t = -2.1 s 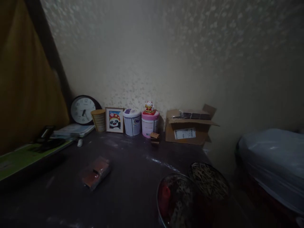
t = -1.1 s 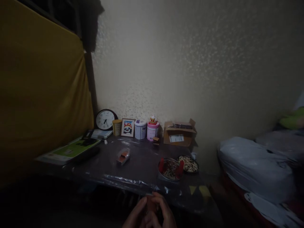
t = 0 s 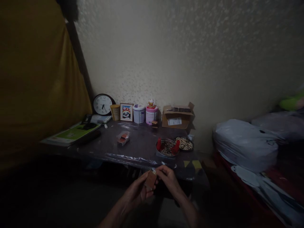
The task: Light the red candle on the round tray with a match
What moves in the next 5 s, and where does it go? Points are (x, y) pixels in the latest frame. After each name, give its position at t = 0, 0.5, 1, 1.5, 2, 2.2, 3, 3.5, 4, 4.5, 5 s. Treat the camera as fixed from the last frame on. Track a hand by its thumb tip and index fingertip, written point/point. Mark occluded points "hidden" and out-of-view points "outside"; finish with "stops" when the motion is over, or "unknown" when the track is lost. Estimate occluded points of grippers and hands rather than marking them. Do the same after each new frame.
small brown matchbox: (151, 179) (149, 185) (149, 185) (149, 185) (149, 186) (149, 184) (149, 184) (146, 177) (145, 178) (148, 175) (146, 171)
left hand: (148, 174)/(154, 173) (148, 177)/(154, 179) (149, 176)/(154, 177) (150, 177)/(155, 177) (151, 178)/(156, 178) (151, 177)/(156, 177) (150, 176)/(156, 176) (145, 171)/(149, 168) (144, 171)/(145, 173) (145, 169)/(147, 169) (144, 169)/(145, 166)
right hand: (155, 170)/(156, 173) (155, 179)/(152, 182) (154, 181)/(153, 185) (156, 179)/(155, 182) (156, 178)/(153, 181) (155, 176)/(154, 178) (155, 174)/(154, 177) (158, 169)/(157, 170) (147, 184)/(145, 177) (149, 178)/(150, 172) (160, 166)/(159, 164)

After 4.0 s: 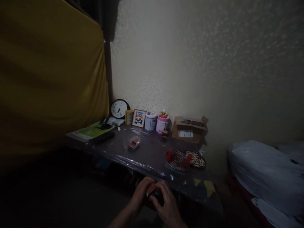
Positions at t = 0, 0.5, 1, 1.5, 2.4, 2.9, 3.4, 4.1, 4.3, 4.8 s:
small brown matchbox: (152, 189) (156, 187) (154, 182) (158, 182) (158, 180) (157, 178) (155, 177) (152, 175) stops
wooden match: (163, 180) (162, 178) (162, 176) (164, 178) (163, 179) (162, 176) (172, 171) (176, 168) stops
left hand: (152, 181)/(153, 183) (154, 179)/(155, 180) (153, 179)/(154, 175) (156, 182)/(156, 178) (156, 181)/(156, 180) (155, 178)/(155, 178) (154, 176)/(154, 177) (152, 173)/(153, 174) stops
right hand: (154, 196)/(153, 189) (157, 190)/(158, 183) (169, 179)/(168, 176) (168, 178)/(166, 178) (167, 181)/(164, 180) (168, 178)/(164, 177) (174, 173)/(172, 173) (180, 171)/(179, 172) (180, 171)/(178, 171) (180, 168)/(178, 168)

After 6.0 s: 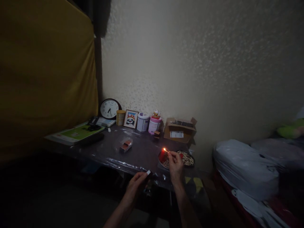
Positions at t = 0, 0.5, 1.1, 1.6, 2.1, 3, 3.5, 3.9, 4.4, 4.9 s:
wooden match: (167, 151) (166, 150) (165, 150) (166, 149) (166, 150) (167, 150) (195, 160) (193, 163) (189, 162) hidden
right hand: (169, 154)/(169, 154) (169, 152)/(168, 153) (168, 152)/(167, 153) (168, 151)/(168, 152) (168, 152)/(168, 152) (171, 153)/(171, 153) (198, 161)/(198, 162) (195, 164)/(194, 165) (190, 162)/(188, 163) (191, 161)/(189, 162)

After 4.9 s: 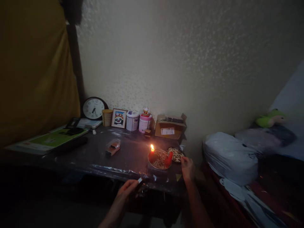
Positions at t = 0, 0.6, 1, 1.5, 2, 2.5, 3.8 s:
small brown matchbox: (139, 183) (142, 191) (141, 192) (141, 193) stops
left hand: (137, 181)/(138, 185) (141, 189)/(139, 191) (141, 192)/(139, 193) (141, 193)/(138, 193) (142, 194)/(140, 193) (140, 197)/(140, 192) (137, 200)/(144, 193)
right hand: (182, 157)/(180, 159) (146, 193)/(143, 188) (144, 193)/(143, 194) (143, 193)/(142, 193) (141, 196)/(141, 191) stops

